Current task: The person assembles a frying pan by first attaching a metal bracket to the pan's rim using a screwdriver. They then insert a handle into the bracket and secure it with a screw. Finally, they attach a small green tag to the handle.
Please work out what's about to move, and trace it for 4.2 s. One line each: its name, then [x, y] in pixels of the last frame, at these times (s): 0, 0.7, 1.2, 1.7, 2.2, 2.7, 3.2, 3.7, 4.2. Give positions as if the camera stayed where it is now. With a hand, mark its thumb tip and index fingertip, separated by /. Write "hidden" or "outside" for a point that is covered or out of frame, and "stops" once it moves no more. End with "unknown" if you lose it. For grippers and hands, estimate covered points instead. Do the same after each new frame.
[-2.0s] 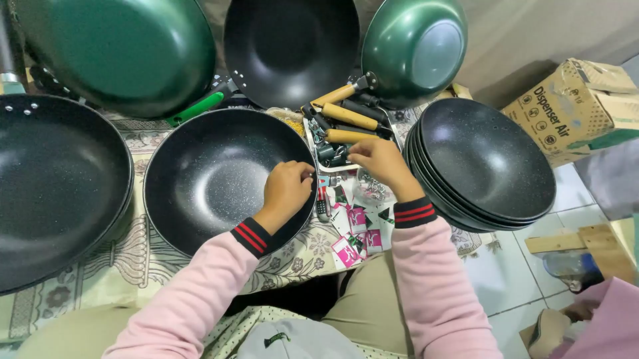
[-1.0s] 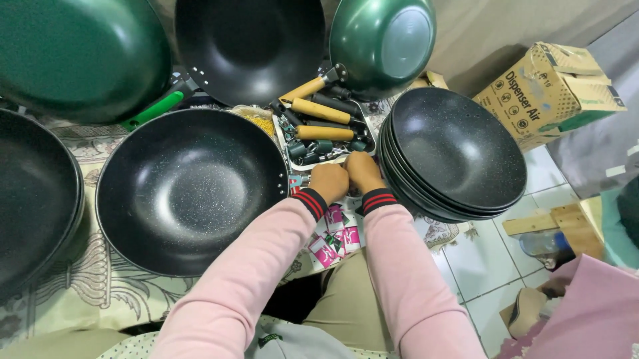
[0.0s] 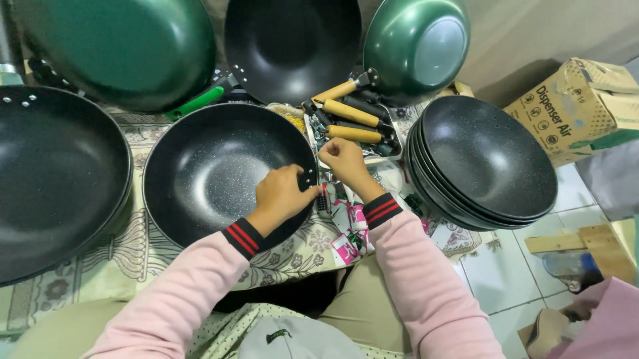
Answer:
black speckled wok with metal bracket: [230, 179] [219, 180] [190, 162] [176, 162] stops
left hand: [316, 190]/[300, 176] [297, 200]/[296, 183] [224, 166]/[231, 146] [216, 175]/[227, 157] stops
right hand: [322, 157]/[322, 157] [333, 133]/[330, 131] [248, 134]/[252, 126] [228, 148]/[229, 145] [222, 146]/[220, 153] [227, 151]/[227, 143] [226, 150]/[227, 146] [240, 141]/[229, 143] [244, 142]/[233, 148]

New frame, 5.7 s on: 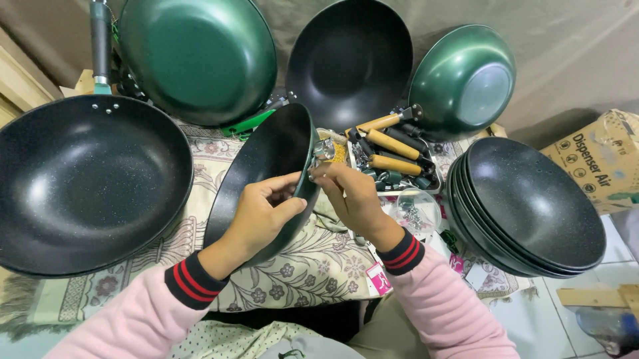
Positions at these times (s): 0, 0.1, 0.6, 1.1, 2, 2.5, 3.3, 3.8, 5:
black speckled wok with metal bracket: [260, 182] [260, 181] [258, 182] [258, 183] [260, 183] [258, 184] [257, 182] [256, 173] [289, 223]
left hand: [303, 203]/[307, 179] [303, 203]/[307, 177] [301, 203]/[304, 177] [303, 204]/[306, 177] [301, 208]/[306, 179] [300, 209]/[304, 178] [301, 209]/[305, 180] [319, 206]/[318, 176] [251, 195]/[259, 170]
right hand: [316, 175]/[308, 171] [316, 177]/[313, 171] [318, 174]/[309, 174] [317, 177]/[316, 172] [317, 179]/[313, 173] [317, 182]/[317, 175] [316, 181]/[317, 180] [327, 167]/[329, 166] [311, 160]/[303, 147]

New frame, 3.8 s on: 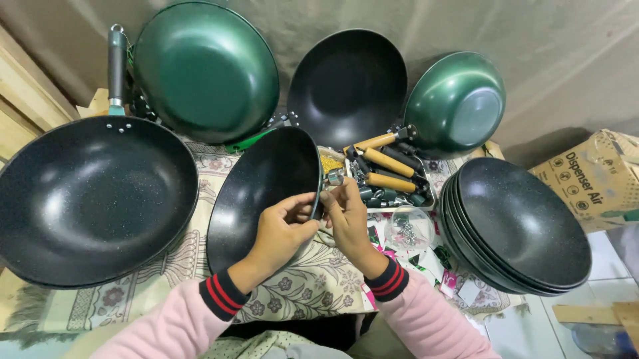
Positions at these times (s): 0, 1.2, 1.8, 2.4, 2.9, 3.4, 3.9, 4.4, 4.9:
black speckled wok with metal bracket: [264, 202] [289, 242] [288, 234] [286, 222] [291, 217] stops
screwdriver with red and white striped handle: hidden hidden hidden [363, 218] [362, 218] [334, 199] [330, 200] [307, 199] [292, 206]
left hand: [318, 226]/[317, 198] [253, 212]/[261, 189] [236, 209]/[253, 185] [257, 204]/[261, 176] [308, 247]/[315, 226] [279, 227]/[283, 214] [254, 220]/[253, 198] [269, 218]/[271, 199] [283, 223]/[283, 204]
right hand: [325, 190]/[328, 188] [310, 178]/[303, 166] [346, 200]/[344, 189] [361, 195]/[361, 202] [363, 229]/[368, 230] [328, 208]/[333, 214] [323, 207]/[333, 212] [297, 213]/[300, 206] [288, 221]/[291, 210]

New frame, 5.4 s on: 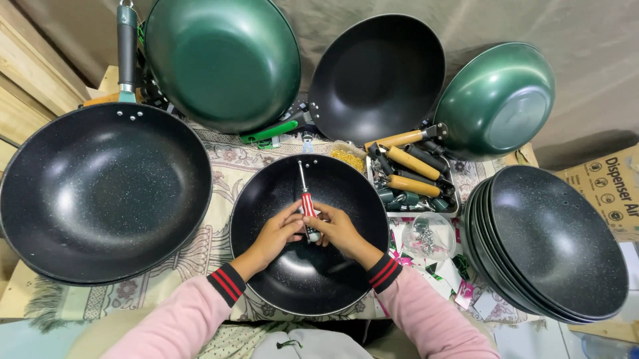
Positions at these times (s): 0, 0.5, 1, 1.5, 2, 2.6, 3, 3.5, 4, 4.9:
left hand: [300, 223]/[300, 200] [313, 237]/[308, 213] [312, 231]/[307, 211] [312, 235]/[306, 211] [311, 237]/[306, 213] [312, 236]/[296, 211] [311, 236]/[298, 209] [313, 238]/[300, 208] [313, 236]/[300, 207] [312, 237]/[299, 202]

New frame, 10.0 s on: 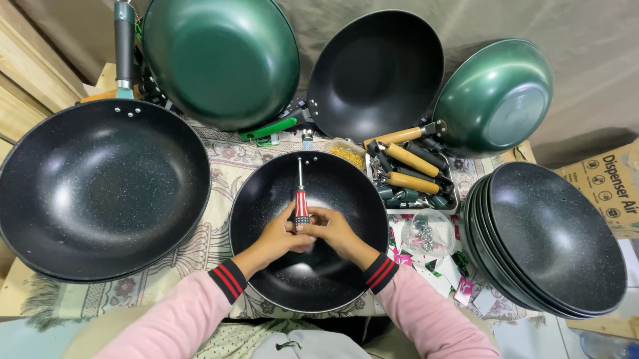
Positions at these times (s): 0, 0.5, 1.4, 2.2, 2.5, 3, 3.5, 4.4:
right hand: [297, 230]/[300, 211] [299, 224]/[301, 210] [303, 223]/[307, 213] stops

